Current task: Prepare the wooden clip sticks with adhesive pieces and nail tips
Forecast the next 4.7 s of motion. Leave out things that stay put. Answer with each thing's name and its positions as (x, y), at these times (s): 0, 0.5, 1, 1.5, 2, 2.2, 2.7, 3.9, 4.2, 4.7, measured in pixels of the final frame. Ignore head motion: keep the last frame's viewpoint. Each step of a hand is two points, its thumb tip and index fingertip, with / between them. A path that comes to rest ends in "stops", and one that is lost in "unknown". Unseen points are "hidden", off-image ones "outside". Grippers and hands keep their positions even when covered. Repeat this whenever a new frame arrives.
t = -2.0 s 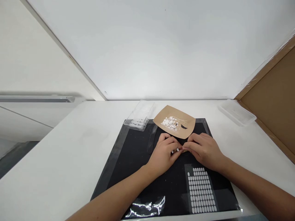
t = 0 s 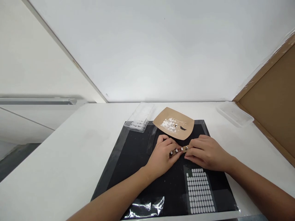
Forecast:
small white oval adhesive tab: (188, 175) (188, 175) hidden hidden hidden hidden hidden (187, 157) stops
left hand: (182, 151)/(182, 150) (186, 174)/(187, 174) (191, 180)/(186, 177) (191, 174)/(184, 175) (191, 173)/(186, 174) (190, 173)/(186, 174) (190, 176)/(186, 175) (184, 158)/(185, 161) stops
right hand: (187, 155)/(191, 156) (190, 167)/(192, 166) (189, 169)/(190, 168) (191, 174)/(195, 172) (190, 173)/(195, 172) (190, 173)/(195, 172) (190, 174)/(193, 172) (190, 165)/(188, 161) (188, 160)/(187, 157) (189, 158)/(188, 157)

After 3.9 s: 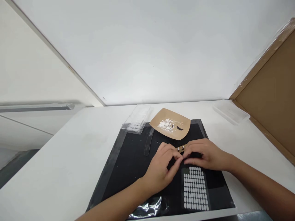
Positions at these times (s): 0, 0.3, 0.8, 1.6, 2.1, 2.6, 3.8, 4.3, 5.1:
small white oval adhesive tab: (182, 157) (182, 156) (181, 155) (184, 147) stops
left hand: (180, 157)/(181, 161) (178, 154)/(179, 158) (179, 156)/(180, 160) (182, 150)/(182, 143) (184, 149)/(184, 146) (183, 149)/(184, 150) (184, 149)/(184, 150) (181, 153)/(182, 150) (189, 175)/(190, 173)
right hand: (185, 164)/(184, 161) (183, 160)/(182, 157) (184, 158)/(183, 157) (188, 146)/(187, 147) (187, 146)/(188, 147) (187, 146)/(187, 148) (187, 147)/(188, 147) (195, 160)/(195, 161) (192, 165)/(192, 167)

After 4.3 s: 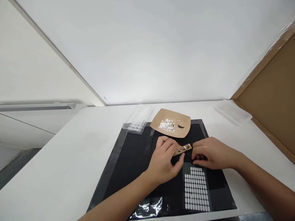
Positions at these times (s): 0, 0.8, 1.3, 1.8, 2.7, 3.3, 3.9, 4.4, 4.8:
clear sheet of white adhesive tabs: (196, 188) (196, 188) (195, 191) (190, 194) (193, 193) (191, 194) stops
left hand: (182, 153)/(184, 150) (191, 175)/(191, 173) (192, 176)/(191, 173) (192, 176)/(187, 176) (189, 177)/(185, 179) (190, 177)/(185, 178) (189, 176)/(184, 178) (190, 179)/(186, 180) (189, 176)/(185, 176)
right hand: (196, 161)/(196, 161) (193, 166)/(193, 167) (196, 164)/(196, 167) (198, 171)/(196, 171) (196, 181)/(198, 171) (196, 181)/(199, 171) (195, 177)/(197, 172) (195, 180)/(198, 171) (195, 178)/(199, 170)

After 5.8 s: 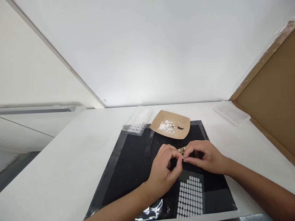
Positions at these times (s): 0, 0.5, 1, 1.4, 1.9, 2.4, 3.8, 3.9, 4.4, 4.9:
small white oval adhesive tab: (183, 157) (183, 156) (184, 158) (186, 162) (187, 161) (190, 145) hidden hidden hidden hidden
left hand: (180, 157)/(182, 160) (181, 158)/(183, 161) (181, 159)/(184, 162) (183, 162)/(185, 165) (183, 162)/(186, 163) (179, 156)/(182, 151) (177, 155)/(177, 152) stops
right hand: (185, 162)/(185, 160) (185, 159)/(186, 157) (186, 161)/(185, 159) (190, 165)/(189, 165) (191, 162)/(191, 164) (194, 145)/(193, 146) stops

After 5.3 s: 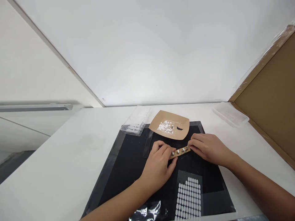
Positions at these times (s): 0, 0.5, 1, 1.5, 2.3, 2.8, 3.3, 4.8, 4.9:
right hand: (191, 146)/(191, 147) (192, 146)/(191, 147) (195, 144)/(191, 148) (194, 145)/(192, 148) (188, 148)/(190, 148) (185, 148)/(188, 149) (186, 147)/(188, 150) (193, 192)/(190, 173) (193, 191)/(191, 176)

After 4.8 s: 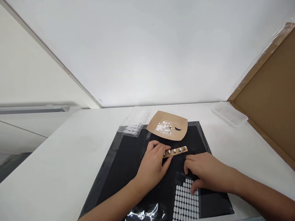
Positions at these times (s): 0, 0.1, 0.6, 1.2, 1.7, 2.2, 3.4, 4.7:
clear sheet of white adhesive tabs: (186, 198) (187, 199) (187, 197) (193, 184) (228, 146) (232, 147) stops
small metal nail holder peg: (184, 149) (184, 149) (184, 149) (184, 149) (184, 149) (184, 149) (185, 149) (181, 167)
small white oval adhesive tab: hidden hidden hidden hidden hidden hidden (185, 148) (178, 166)
left hand: (170, 155)/(171, 151) (170, 155)/(171, 150) (170, 155)/(171, 150) (170, 155)/(170, 150) (171, 154)/(169, 151) (169, 152)/(164, 153) (162, 152)/(162, 154) (180, 170)/(180, 166)
right hand: (191, 193)/(188, 174) (191, 192)/(189, 177) (193, 201)/(183, 172) (197, 181)/(198, 174) (223, 140)/(221, 140) (191, 148)/(188, 144) (184, 155)/(183, 147) (181, 168)/(183, 167)

